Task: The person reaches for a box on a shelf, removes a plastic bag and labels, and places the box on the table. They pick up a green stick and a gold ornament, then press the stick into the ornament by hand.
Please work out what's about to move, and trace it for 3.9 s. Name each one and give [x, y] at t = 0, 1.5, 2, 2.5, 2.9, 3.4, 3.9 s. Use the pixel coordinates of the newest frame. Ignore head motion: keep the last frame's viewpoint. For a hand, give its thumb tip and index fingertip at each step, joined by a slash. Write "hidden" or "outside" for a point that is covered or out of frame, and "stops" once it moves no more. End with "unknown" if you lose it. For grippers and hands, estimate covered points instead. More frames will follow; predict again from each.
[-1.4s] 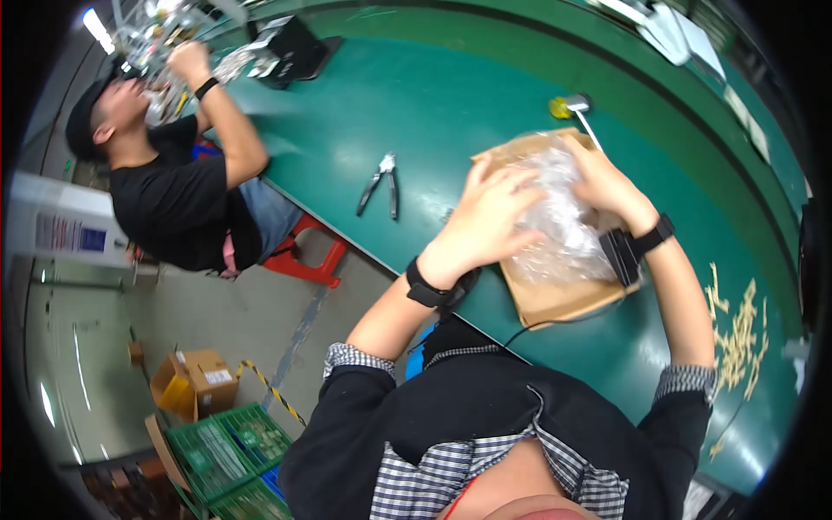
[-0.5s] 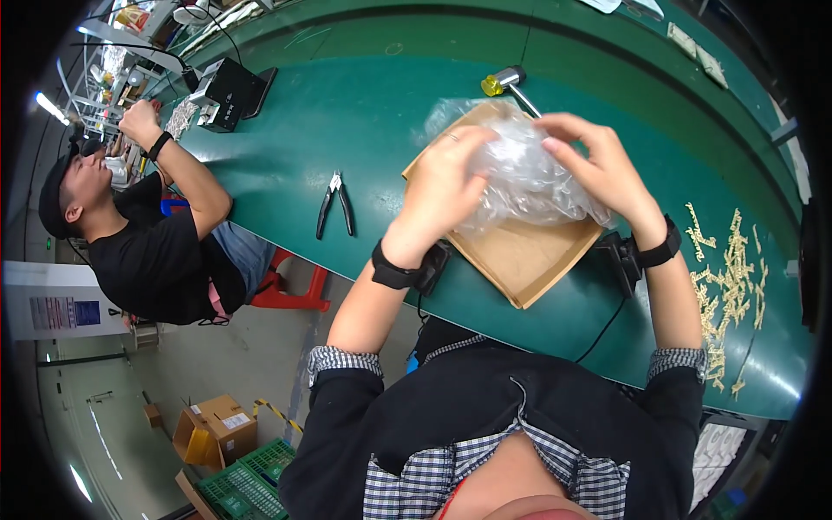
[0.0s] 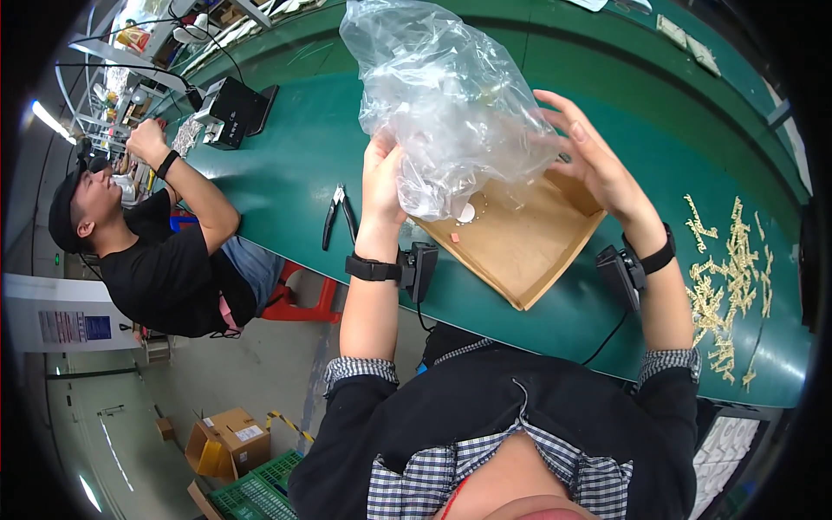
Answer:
clear plastic bag: [449, 110] [498, 228] stops
small white ring ornament: [464, 212] [464, 212] [464, 212] [464, 212] [463, 251] [450, 232] [443, 249]
left hand: [416, 138]/[417, 115] [385, 224]/[382, 221] [439, 254]/[437, 248] [456, 244]/[451, 236] [455, 257]/[454, 244] [430, 244]/[435, 239] [351, 223]/[330, 213]
right hand: [571, 122]/[538, 99] [519, 215]/[495, 187] [510, 210]/[499, 203] [495, 215]/[504, 210] [497, 216]/[502, 211] [495, 216]/[506, 213] [509, 227]/[484, 200]

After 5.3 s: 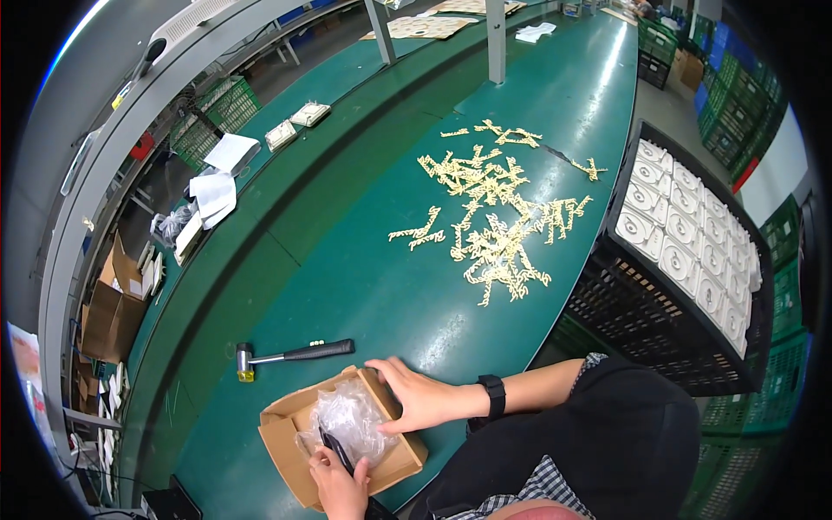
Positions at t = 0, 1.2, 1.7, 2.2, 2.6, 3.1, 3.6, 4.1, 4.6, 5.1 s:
clear plastic bag: [351, 419] [286, 380] hidden hidden hidden hidden hidden hidden hidden hidden
shallow cardboard box: [341, 439] [290, 395] hidden [27, 318] stops
black-handled cutting pliers: [335, 450] [281, 419] hidden hidden hidden hidden hidden hidden hidden hidden
mallet with yellow tip and black handle: [289, 355] [289, 355] [289, 355] [289, 355] [289, 355] [287, 373] [288, 371] [285, 366] [282, 362] [271, 368]
small gold ornament piece: [316, 342] [316, 342] [316, 342] [316, 342] [316, 342] [316, 342] [321, 325] hidden hidden hidden
left hand: [359, 465]/[329, 448] [301, 488]/[295, 494] unknown
right hand: [382, 422]/[371, 362] [358, 318]/[337, 313] [366, 377]/[341, 354] [369, 383]/[346, 361] [364, 380]/[342, 353] [345, 346]/[328, 325] [321, 326]/[317, 323] unknown

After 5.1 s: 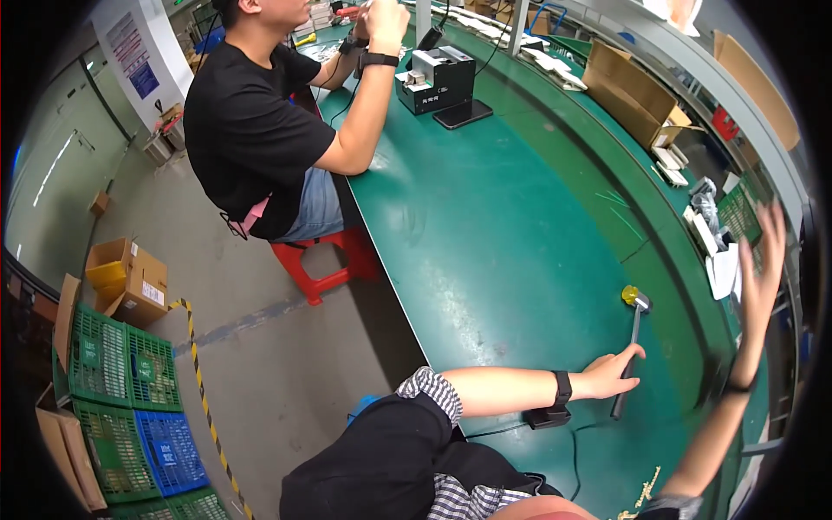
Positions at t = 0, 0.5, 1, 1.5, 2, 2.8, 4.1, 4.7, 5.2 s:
mallet with yellow tip and black handle: [633, 344] [645, 349] [649, 356] stops
left hand: [636, 384]/[640, 361] [640, 375]/[641, 363] [631, 385]/[633, 369] [632, 382]/[635, 367] [626, 383]/[632, 367] [630, 384]/[633, 368] [629, 384]/[633, 368] [629, 383]/[632, 368] [630, 391]/[633, 378]
right hand: [755, 246]/[768, 212] [649, 391]/[636, 369] [633, 391]/[624, 373] [634, 392]/[625, 373] [634, 391]/[625, 371] [633, 392]/[625, 374] [632, 392]/[625, 373] [632, 391]/[624, 372] [633, 395]/[632, 381]

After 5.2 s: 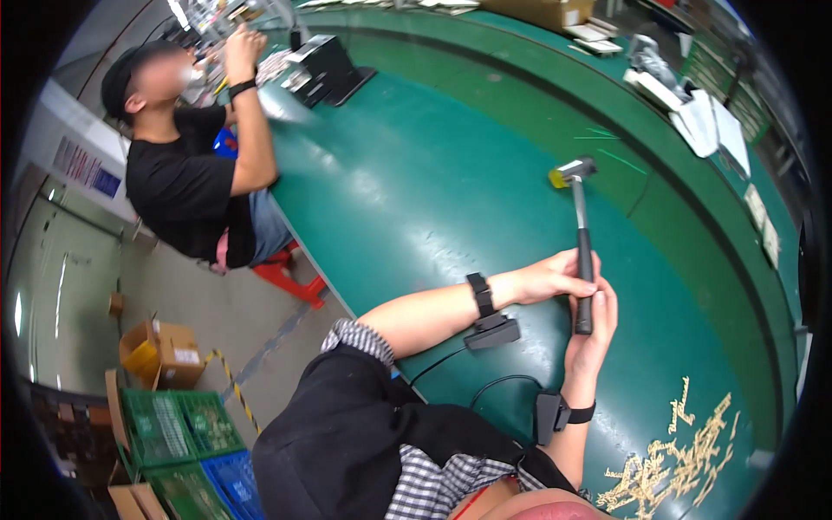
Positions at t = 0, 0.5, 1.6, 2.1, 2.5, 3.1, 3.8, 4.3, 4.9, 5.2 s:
mallet with yellow tip and black handle: [582, 235] [576, 236] [583, 240] [566, 238] [583, 236] [580, 239] [566, 262] [579, 243] stops
thin green stick: [595, 136] [595, 136] [595, 136] [595, 136] [595, 136] [595, 136] [698, 229] [704, 214] [718, 219] [706, 219]
left hand: [591, 293]/[594, 276] [578, 281]/[577, 281] [589, 283]/[584, 284] [578, 280]/[578, 276] [585, 253]/[582, 266] [645, 182]/[649, 144] [648, 192]/[649, 185] [660, 173]/[657, 166] [669, 184]/[660, 178] [664, 182]/[657, 179]
right hand: [600, 297]/[598, 280] [583, 297]/[564, 303] [548, 303]/[548, 313] [568, 299]/[564, 310] [575, 290]/[560, 298] [559, 283]/[549, 303] [553, 279]/[537, 297] stops

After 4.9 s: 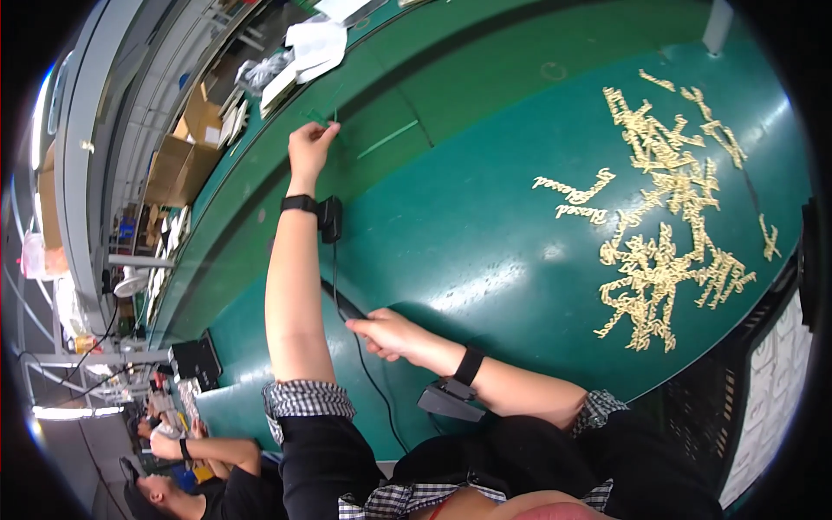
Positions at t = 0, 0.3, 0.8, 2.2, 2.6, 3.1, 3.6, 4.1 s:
mallet with yellow tip and black handle: [330, 291] [331, 290] [332, 289] [338, 265] [337, 260] [340, 259] [377, 288] hidden
thin green stick: [320, 121] [327, 132] [358, 135] [219, 350] [226, 350] [240, 294] [295, 266] [335, 267]
left hand: [334, 127]/[329, 134] [334, 130]/[334, 134] [352, 151]/[351, 130] [181, 446]/[177, 438] [184, 460]/[177, 454] [193, 427]/[186, 422] [221, 398]/[214, 391] [249, 388]/[238, 383]
right hand: [347, 322]/[365, 336] [349, 322]/[367, 335] [351, 320]/[371, 332] [372, 283]/[389, 303] [377, 273]/[390, 295] [379, 273]/[393, 296] [379, 284]/[392, 304] [379, 286]/[389, 306]

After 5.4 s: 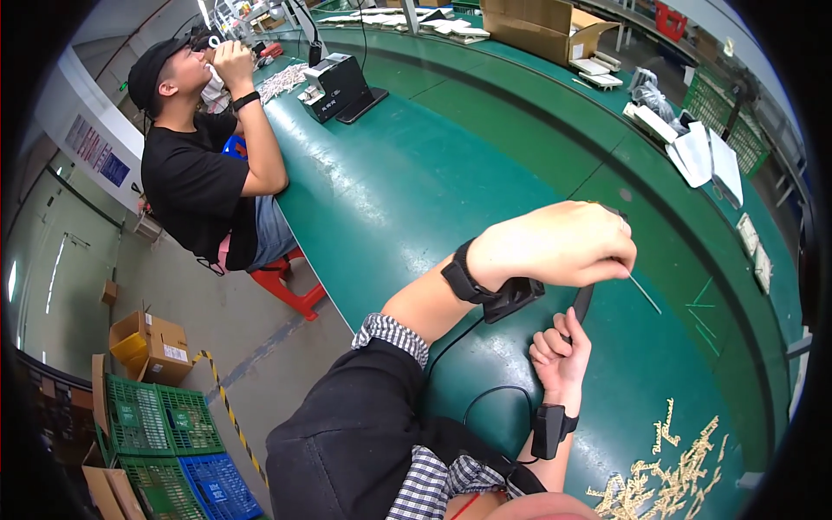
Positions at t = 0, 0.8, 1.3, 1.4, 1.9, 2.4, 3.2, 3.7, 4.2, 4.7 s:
mallet with yellow tip and black handle: [584, 296] [630, 279] [638, 279] [632, 279] [604, 258] [590, 237] [606, 252] [584, 242] [582, 237] [577, 230]
thin green stick: [641, 289] [591, 175] [627, 272] [623, 271] [607, 298] [603, 269] [595, 225] [587, 192] [583, 209] [664, 382]
left hand: [618, 282]/[617, 271] [574, 182]/[565, 183] [609, 265]/[595, 264] [604, 266]/[589, 264] [584, 279]/[577, 274] [575, 250]/[560, 244] [585, 222]/[568, 224] [575, 189]/[560, 193] [564, 208]/[558, 207] [652, 356]/[662, 363]
right hand: [574, 308]/[567, 334] [568, 322]/[565, 348] [587, 319]/[576, 346] [582, 319]/[574, 347] [545, 301]/[540, 325] [534, 288]/[528, 316] [551, 289]/[543, 321] [529, 294]/[527, 323] [523, 297]/[524, 322] [518, 278]/[519, 298]

